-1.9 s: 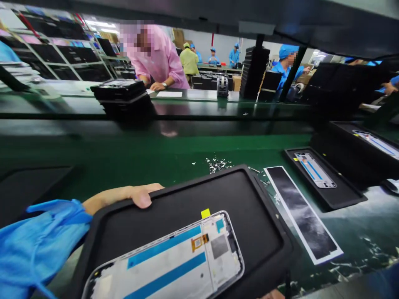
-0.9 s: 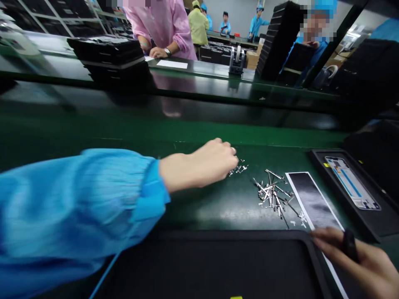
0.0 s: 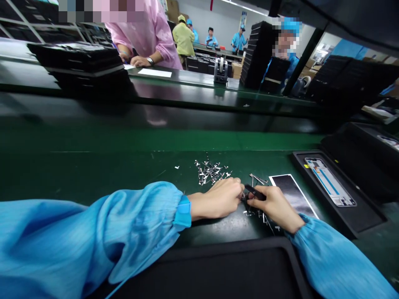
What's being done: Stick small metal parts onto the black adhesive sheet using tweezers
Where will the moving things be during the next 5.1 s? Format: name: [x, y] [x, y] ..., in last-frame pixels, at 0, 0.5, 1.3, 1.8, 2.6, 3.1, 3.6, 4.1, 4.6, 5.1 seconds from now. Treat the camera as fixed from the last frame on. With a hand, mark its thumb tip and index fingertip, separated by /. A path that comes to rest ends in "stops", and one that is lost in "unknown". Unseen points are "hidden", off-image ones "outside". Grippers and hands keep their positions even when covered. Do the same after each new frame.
black tweezers: [256, 193] [272, 185] [287, 198] [292, 189] [286, 188] [331, 228] [384, 276] outside outside outside
small thin metal strip: hidden [248, 184] [261, 186] [263, 190] [265, 200] [288, 232] outside hidden hidden hidden
left hand: [245, 201]/[242, 195] [245, 187]/[240, 190] [261, 186]/[257, 190] [260, 195]/[260, 198] [263, 206]/[262, 205] [301, 228]/[289, 254] unknown
right hand: [242, 199]/[251, 204] [253, 193]/[260, 199] [272, 192]/[269, 202] [262, 194]/[264, 203] [265, 195]/[266, 201] [293, 263]/[271, 257] unknown

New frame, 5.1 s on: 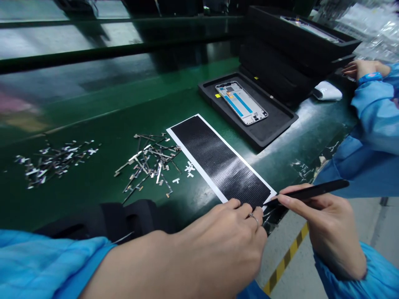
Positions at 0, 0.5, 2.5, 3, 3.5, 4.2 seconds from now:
black tweezers: [309, 192] [338, 201] [357, 234] [331, 225] [307, 216] hidden
small thin metal strip: hidden hidden [267, 207] [267, 207] [268, 192] [229, 238]
left hand: [241, 244]/[261, 226] [250, 215]/[256, 220] [260, 211]/[267, 221] [261, 214]/[265, 223] [277, 173]/[264, 181] [218, 234]/[223, 258]
right hand: [279, 197]/[280, 198] [305, 193]/[302, 194] [299, 217]/[302, 207] unknown

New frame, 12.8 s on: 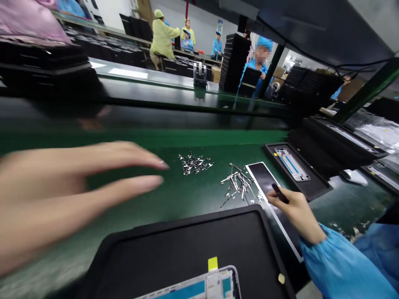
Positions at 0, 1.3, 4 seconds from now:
black tweezers: [279, 194] [328, 201] [374, 258]
left hand: [186, 170]/[187, 165] [298, 216]/[291, 233] [302, 237]/[308, 247]
right hand: [266, 194]/[268, 200] [298, 206]/[297, 216] [350, 248]/[349, 250]

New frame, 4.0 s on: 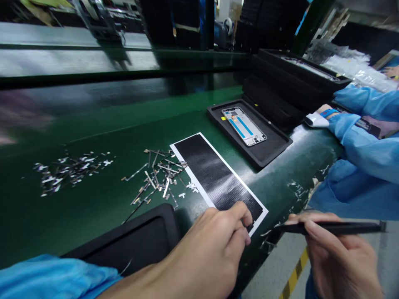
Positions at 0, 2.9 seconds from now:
black tweezers: [330, 228] [299, 234]
left hand: [240, 232]/[252, 237] [259, 236]/[258, 227]
right hand: [303, 222]/[302, 222] [267, 231]/[258, 244]

